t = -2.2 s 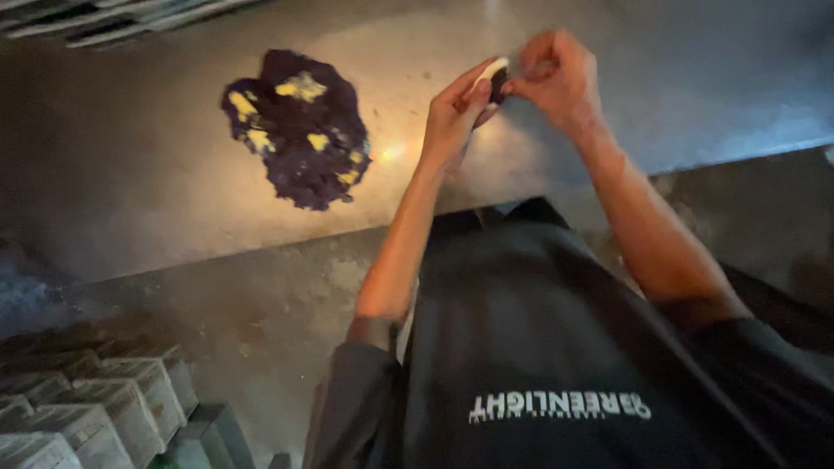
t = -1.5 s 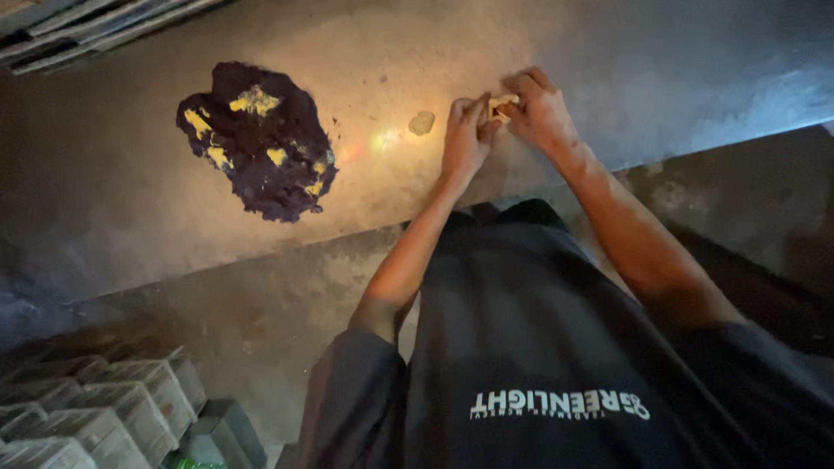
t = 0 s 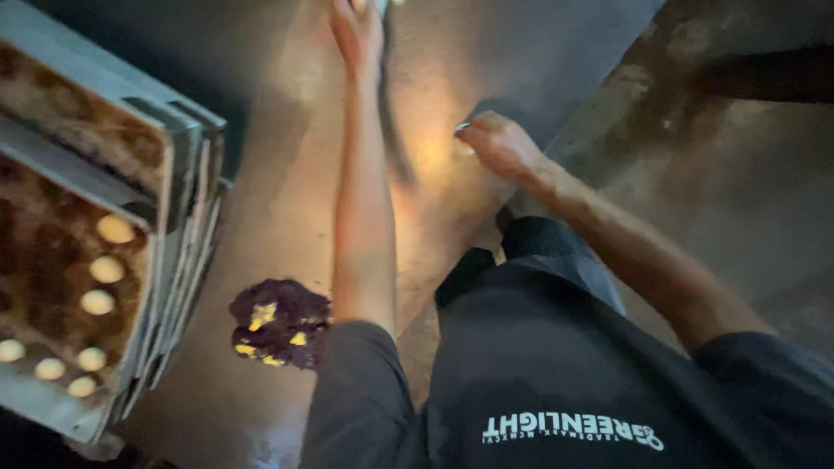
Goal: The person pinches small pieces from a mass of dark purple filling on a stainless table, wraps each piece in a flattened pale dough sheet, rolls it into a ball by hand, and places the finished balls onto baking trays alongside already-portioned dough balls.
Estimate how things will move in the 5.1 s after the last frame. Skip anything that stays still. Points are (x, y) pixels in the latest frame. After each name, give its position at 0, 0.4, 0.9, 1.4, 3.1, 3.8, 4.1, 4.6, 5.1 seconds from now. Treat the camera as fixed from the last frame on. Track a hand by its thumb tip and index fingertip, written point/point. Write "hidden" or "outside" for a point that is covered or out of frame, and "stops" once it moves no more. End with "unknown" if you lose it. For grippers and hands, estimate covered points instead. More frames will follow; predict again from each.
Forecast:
pale dough piece: (463, 130) (461, 149) (42, 210) stops
pale dough piece: (379, 7) (407, 272) (344, 322) (368, 306) (308, 374) (331, 381) (317, 371) (297, 293) (339, 223)
pinch of purple filling: hidden hidden hidden hidden hidden hidden (304, 258) (299, 283) (349, 221)
left hand: outside (414, 276)/(405, 276) (349, 321)/(342, 319) (367, 305)/(360, 297) (289, 375)/(303, 366) (335, 394)/(324, 381) (287, 375)/(303, 361) (281, 298)/(285, 279) (345, 239)/(333, 216)
right hand: (476, 144)/(463, 138) (485, 120)/(466, 118) (458, 143)/(446, 133) (414, 147)/(393, 118) (307, 221)/(279, 206) (286, 283)/(286, 265) (301, 259)/(285, 255) (310, 281)/(300, 277) (356, 215)/(355, 201)

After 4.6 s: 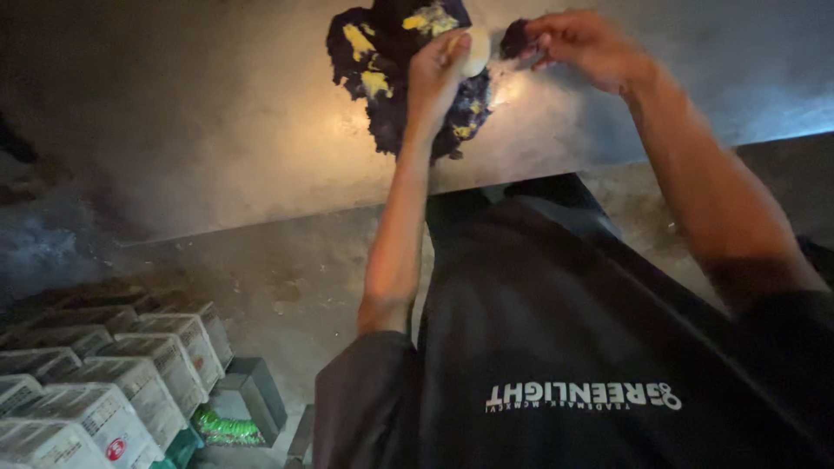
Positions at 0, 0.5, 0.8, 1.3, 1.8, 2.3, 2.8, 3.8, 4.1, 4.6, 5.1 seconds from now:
pale dough piece: (474, 51) (709, 8) outside (795, 42) (784, 45) outside outside outside outside hidden hidden
pale dough piece: hidden hidden hidden hidden hidden hidden hidden (509, 117) (479, 150) (416, 195) (400, 185)
pinch of purple filling: (515, 39) (635, 30) (716, 21) hidden hidden hidden hidden hidden hidden hidden hidden
left hand: (466, 37)/(472, 26) (627, 39)/(625, 10) (711, 29)/outside (682, 72)/(696, 36) (677, 61)/(699, 33) outside outside (509, 113)/(507, 97) (463, 141)/(471, 128) (403, 181)/(403, 178) (378, 165)/(397, 177)
right hand: (537, 46)/(520, 35) (643, 32)/(661, 18) (722, 26)/(738, 9) (693, 54)/(698, 45) (696, 67)/(694, 56) (717, 65)/(715, 57) (746, 101)/(737, 81) outside (764, 60)/(769, 34) unknown

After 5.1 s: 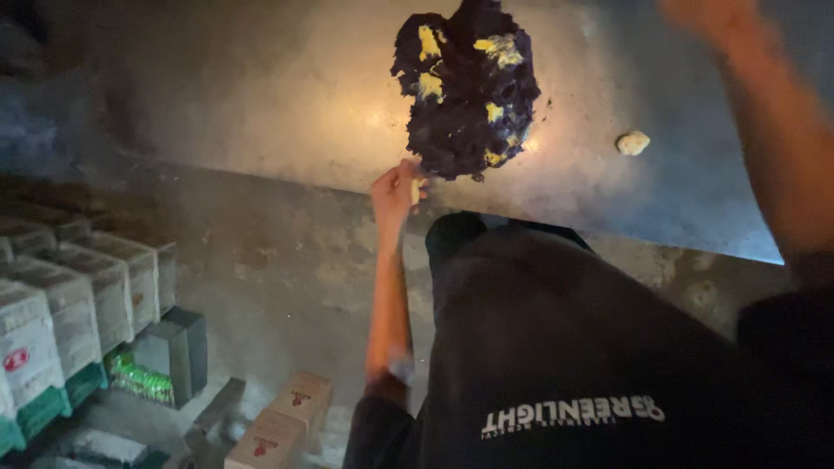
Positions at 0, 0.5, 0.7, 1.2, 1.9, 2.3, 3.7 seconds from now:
pale dough piece: (416, 190) (467, 202) (446, 206) (548, 115) (701, 158) (682, 162) (739, 195)
pinch of purple filling: hidden hidden (534, 83) (578, 93) (709, 158) hidden hidden
left hand: (402, 165)/(415, 182) (459, 201)/(458, 188) (431, 187)/(441, 197) (543, 112)/(541, 94) (695, 164)/(709, 142) (693, 168)/(702, 147) unknown

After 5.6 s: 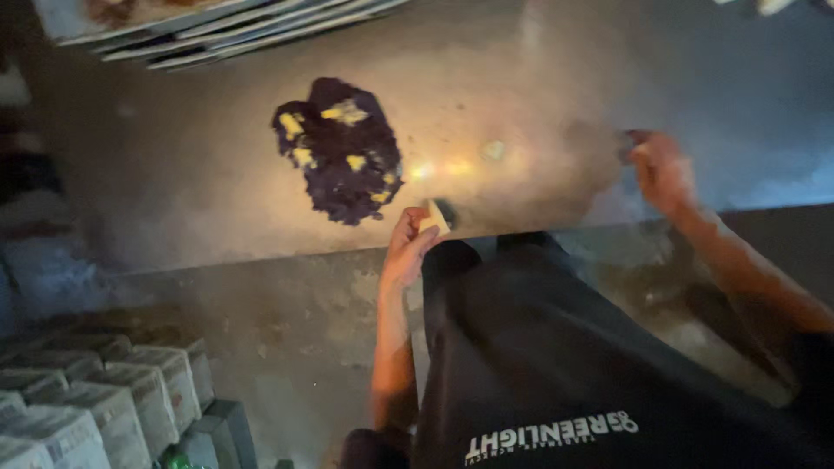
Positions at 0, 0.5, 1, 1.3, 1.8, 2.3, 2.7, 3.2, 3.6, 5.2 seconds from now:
pale dough piece: (434, 219) (356, 228) (348, 220) (363, 235) (331, 229) (332, 202) (428, 106) (539, 151) (541, 157) (629, 166)
pinch of purple filling: hidden hidden hidden hidden (402, 119) (411, 131) (435, 118) (543, 152) hidden hidden
left hand: (433, 230)/(428, 210) (347, 225)/(356, 220) (337, 211)/(343, 210) (338, 215)/(361, 227) (322, 234)/(323, 218) (314, 173)/(334, 191) (426, 123)/(426, 100) (536, 147)/(541, 126) (542, 159)/(545, 135) (639, 102)/(641, 95)

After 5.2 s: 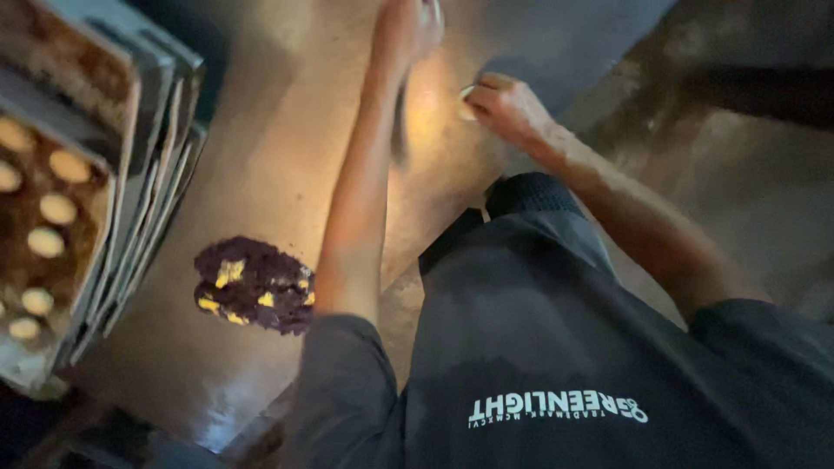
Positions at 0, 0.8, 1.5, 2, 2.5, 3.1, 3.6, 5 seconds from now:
pale dough piece: (468, 103) (457, 91) (471, 78) hidden hidden hidden hidden hidden
pale dough piece: (434, 13) (384, 224) (373, 265) (304, 309) (317, 303) (339, 319) (273, 308) (406, 142)
pinch of purple filling: hidden hidden hidden hidden hidden hidden (268, 214) (413, 140)
left hand: (425, 42)/(420, 36) (390, 233)/(376, 219) (368, 264)/(359, 257) (306, 305)/(297, 298) (312, 302)/(308, 292) (336, 316)/(329, 309) (247, 310)/(261, 295) (407, 135)/(399, 115)
right hand: (475, 106)/(473, 103) (466, 66)/(457, 62) (450, 91)/(444, 86) unknown

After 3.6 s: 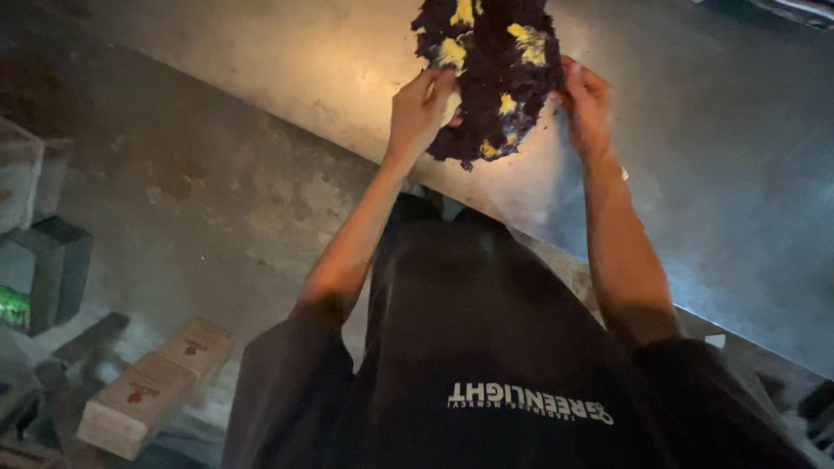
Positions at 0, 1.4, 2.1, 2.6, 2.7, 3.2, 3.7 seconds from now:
pale dough piece: (450, 107) (659, 219) (636, 217) (640, 220) (645, 218) (679, 257) (704, 258)
pinch of purple filling: (558, 78) (662, 226) hidden hidden hidden hidden hidden
left hand: (451, 75)/(457, 84) (662, 217)/(676, 205) (635, 220)/(648, 207) (646, 219)/(659, 208) (651, 215)/(670, 198) (612, 201)/(631, 198) (724, 251)/(737, 233)
right hand: (547, 72)/(559, 64) (667, 232)/(677, 225) (637, 217)/(643, 218) (654, 221)/(656, 212) (647, 231)/(654, 214) (681, 268)/(688, 258) (712, 264)/(719, 255)

